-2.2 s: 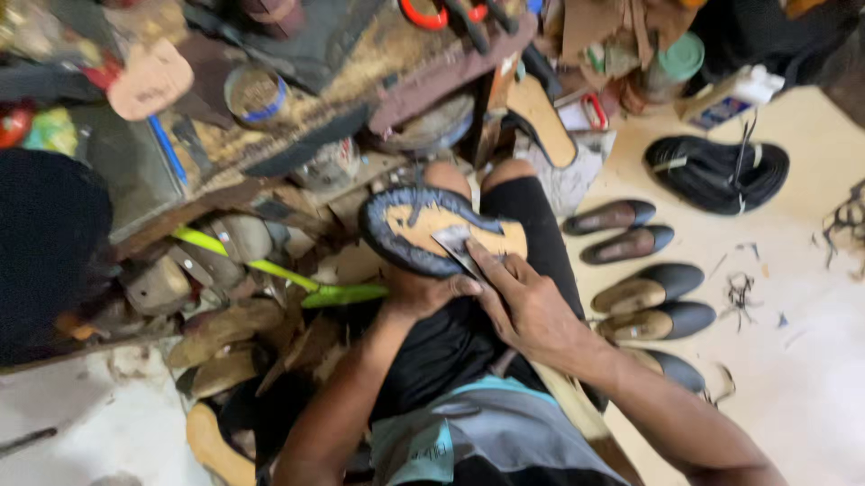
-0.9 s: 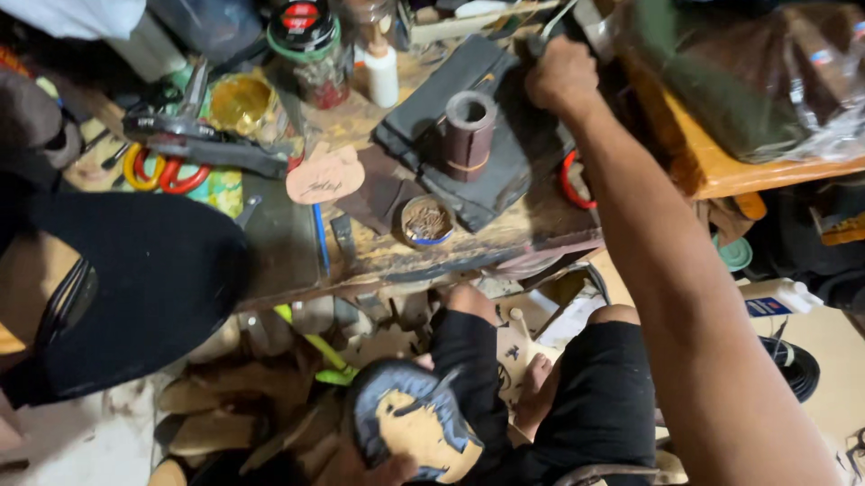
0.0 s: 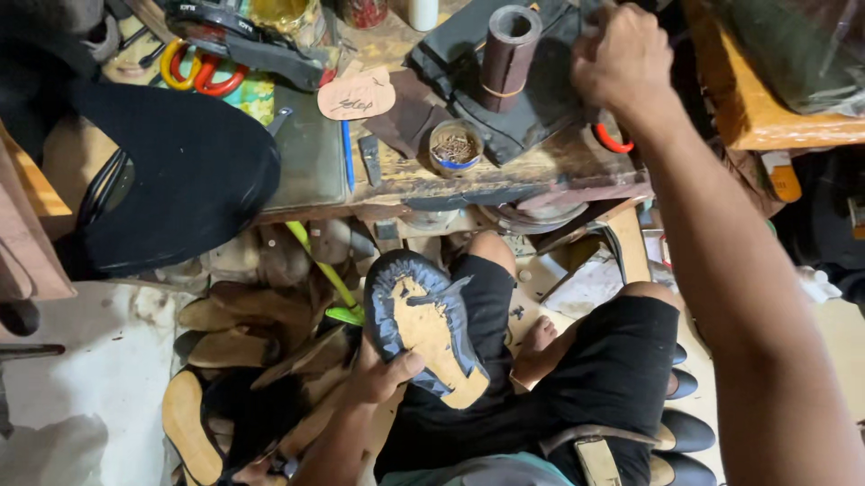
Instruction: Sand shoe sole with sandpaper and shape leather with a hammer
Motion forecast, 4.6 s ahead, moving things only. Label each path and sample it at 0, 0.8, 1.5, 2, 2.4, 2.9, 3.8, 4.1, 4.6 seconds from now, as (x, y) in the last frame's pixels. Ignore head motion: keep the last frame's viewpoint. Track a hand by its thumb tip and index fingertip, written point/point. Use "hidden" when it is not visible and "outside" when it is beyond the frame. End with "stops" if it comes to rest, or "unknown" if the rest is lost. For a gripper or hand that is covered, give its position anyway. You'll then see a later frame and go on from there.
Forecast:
black leather shoe on a last with tan sole: (424, 328) (458, 382) (477, 423) (478, 406) stops
roll of maroon sandpaper: (507, 58) (566, 247) (500, 385) (503, 445) (506, 432) (513, 456) (507, 439) (510, 413) (508, 405)
left hand: (419, 355)/(403, 291) (430, 350)/(469, 330) (454, 369)/(461, 346) (453, 366)/(459, 339) (460, 362)/(464, 335) (463, 361)/(469, 336) (460, 360)/(467, 337) (455, 368)/(463, 344) (463, 363)/(472, 340)
right hand: (577, 43)/(597, 35) (564, 266)/(551, 231) (499, 417)/(502, 361) (529, 443)/(509, 412) (537, 455)/(510, 427) (537, 456)/(514, 435) (536, 445)/(511, 434) (534, 427)/(514, 410) (531, 426)/(513, 416)

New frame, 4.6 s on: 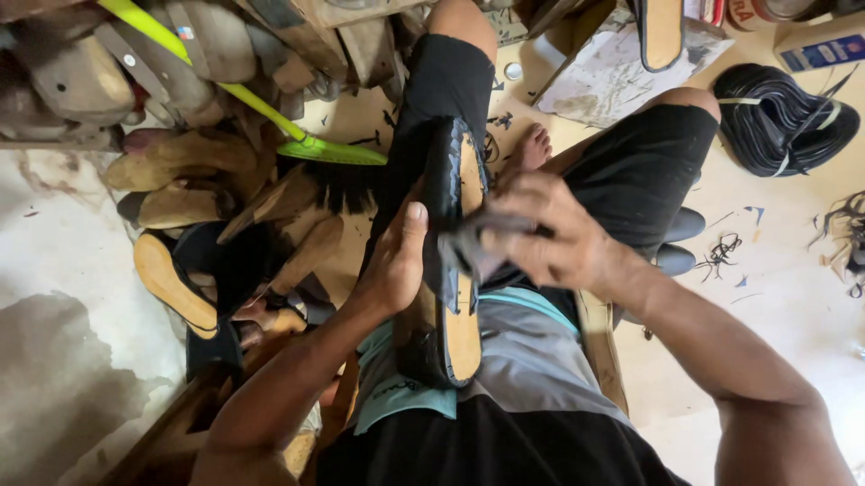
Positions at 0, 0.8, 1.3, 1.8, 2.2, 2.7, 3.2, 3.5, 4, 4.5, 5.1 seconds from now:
black leather shoe on a last with tan sole: (450, 252) (450, 254) (452, 262) (449, 201) (443, 202) (457, 212) (461, 206) (466, 208) (470, 217) (473, 217) (476, 189)
roll of maroon sandpaper: (480, 246) (472, 206) (481, 221) (498, 80) (451, 169) (499, 133) (492, 191) (540, 117) (509, 212) (528, 117) (545, 180)
left hand: (419, 200)/(434, 166) (406, 216)/(425, 178) (417, 214)/(431, 180) (410, 165)/(426, 108) (410, 65)/(478, 72) (441, 83)/(472, 92) (448, 106)/(513, 123) (452, 94)/(480, 89) (442, 107)/(465, 39) (455, 137)/(458, 42) (510, 234)/(459, 26)
right hand: (509, 268)/(485, 260) (483, 234)/(480, 192) (505, 254)/(484, 226) (492, 136)/(511, 47) (462, 199)/(454, 148) (517, 177)/(493, 144) (548, 221)/(492, 180) (543, 163)/(520, 109) (540, 215)/(511, 205) (561, 157)/(507, 124) (552, 189)/(526, 183)

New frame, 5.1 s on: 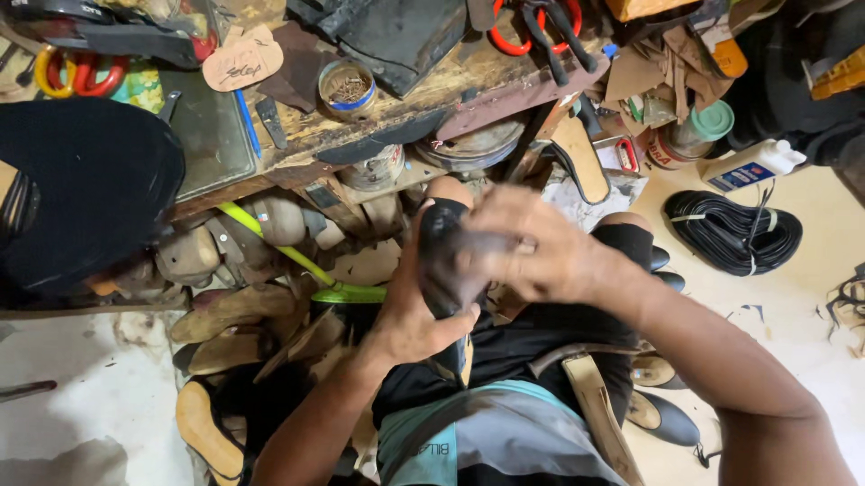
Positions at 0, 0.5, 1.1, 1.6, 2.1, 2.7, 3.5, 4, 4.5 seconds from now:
black leather shoe on a last with tan sole: (446, 281) (435, 270) (442, 278) (449, 281) (463, 289) (459, 282) (452, 266) (459, 266) (466, 262)
roll of maroon sandpaper: (473, 262) (496, 213) (502, 233) (520, 239) (517, 254) (535, 254) (518, 250) (517, 244) (535, 259)
left hand: (473, 309)/(424, 197) (468, 303)/(408, 188) (464, 314)/(431, 209) (466, 313)/(444, 212) (479, 323)/(465, 219) (473, 321)/(456, 221) (465, 293)/(458, 205) (470, 293)/(475, 200) (471, 297)/(478, 204)
right hand: (482, 269)/(460, 262) (505, 242)/(486, 205) (537, 260)/(497, 229) (531, 250)/(511, 237) (530, 262)/(508, 263) (559, 277)/(534, 250) (543, 254)/(512, 237) (547, 249)/(511, 235) (516, 275)/(511, 293)

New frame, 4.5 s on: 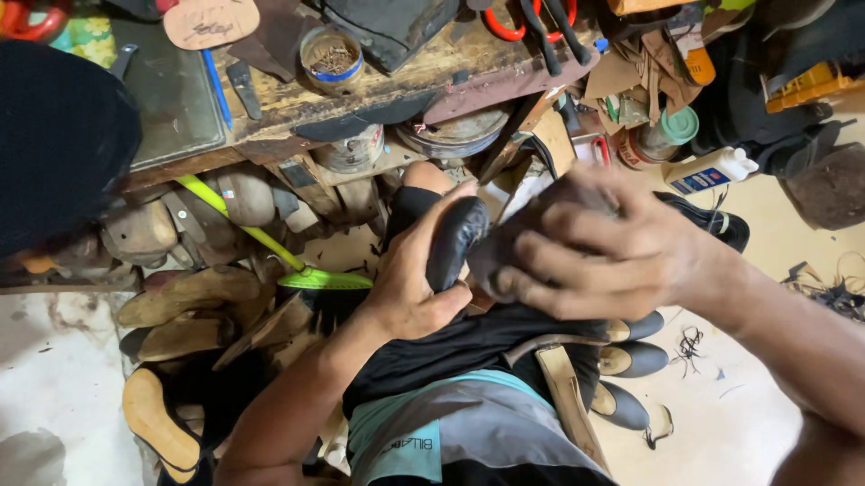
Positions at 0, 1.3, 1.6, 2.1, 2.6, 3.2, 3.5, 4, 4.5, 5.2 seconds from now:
black leather shoe on a last with tan sole: (454, 244) (431, 243) (434, 245) (441, 252) (441, 256) (422, 234) (420, 222) (429, 245) (422, 251) (420, 220)
roll of maroon sandpaper: (527, 243) (538, 227) (500, 228) (514, 240) (522, 238) (513, 205) (461, 254) (504, 217) (532, 163) (513, 198)
left hand: (458, 281)/(470, 185) (441, 269)/(447, 180) (453, 270)/(450, 184) (455, 274)/(448, 189) (452, 281)/(449, 196) (457, 260)/(399, 169) (481, 263)/(433, 189) (473, 275)/(428, 198) (440, 273)/(428, 175) (461, 252)/(425, 150)
right hand: (505, 260)/(504, 277) (537, 244)/(529, 227) (527, 254)/(502, 224) (529, 236)/(513, 206) (534, 230)/(525, 216) (520, 235)/(534, 169) (497, 275)/(474, 225) (509, 229)/(496, 213) (530, 190)/(539, 151) (513, 212)/(515, 170)

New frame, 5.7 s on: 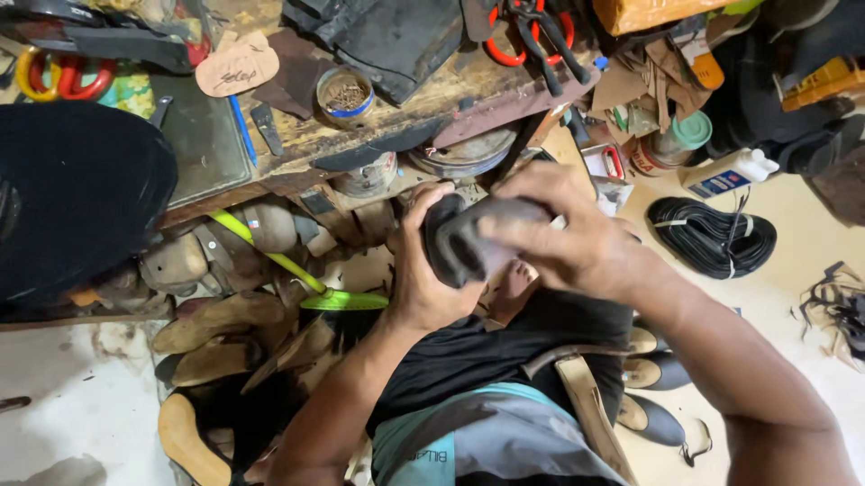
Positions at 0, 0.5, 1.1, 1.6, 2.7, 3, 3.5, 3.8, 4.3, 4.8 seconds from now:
black leather shoe on a last with tan sole: (439, 236) (449, 250) (461, 262) (431, 262) (444, 231) (449, 241) (461, 264) (452, 266) (452, 260) (459, 255)
roll of maroon sandpaper: (489, 236) (516, 217) (524, 248) (541, 186) (480, 262) (493, 265) (532, 250) (521, 265) (508, 279) (529, 249)
left hand: (481, 254)/(438, 190) (487, 267)/(445, 201) (504, 281)/(452, 214) (450, 275)/(445, 204) (488, 258)/(438, 205) (498, 266)/(445, 206) (495, 277)/(456, 222) (494, 284)/(449, 224) (481, 273)/(459, 214) (473, 274)/(471, 207)
right hand: (512, 269)/(485, 241) (519, 218)/(503, 202) (527, 242)/(504, 232) (533, 227)/(537, 155) (502, 282)/(478, 238) (516, 280)/(492, 224) (528, 276)/(512, 241) (525, 292)/(511, 252) (516, 277)/(504, 263) (523, 257)/(516, 257)

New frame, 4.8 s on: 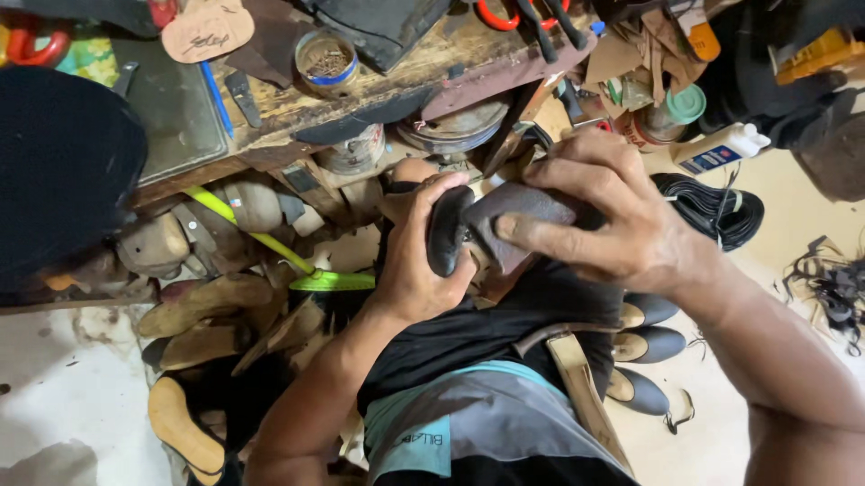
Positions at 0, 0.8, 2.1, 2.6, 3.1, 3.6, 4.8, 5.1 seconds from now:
black leather shoe on a last with tan sole: (447, 231) (445, 231) (426, 227) (425, 243) (434, 255) (427, 259) (418, 255) (407, 254)
roll of maroon sandpaper: (520, 223) (551, 211) (462, 259) (504, 220) (503, 227) (480, 249) (471, 252) (471, 226)
left hand: (462, 251)/(460, 180) (456, 254)/(461, 177) (461, 256)/(425, 198) (448, 257)/(422, 206) (447, 272)/(442, 218) (447, 266)/(441, 211) (432, 264)/(426, 212) (429, 280)/(392, 216)
right hand: (514, 231)/(506, 231) (548, 243)/(539, 222) (487, 273)/(475, 231) (511, 244)/(489, 206) (509, 245)/(498, 226) (495, 265)/(478, 253) (486, 268)/(472, 238) (473, 263)/(466, 214)

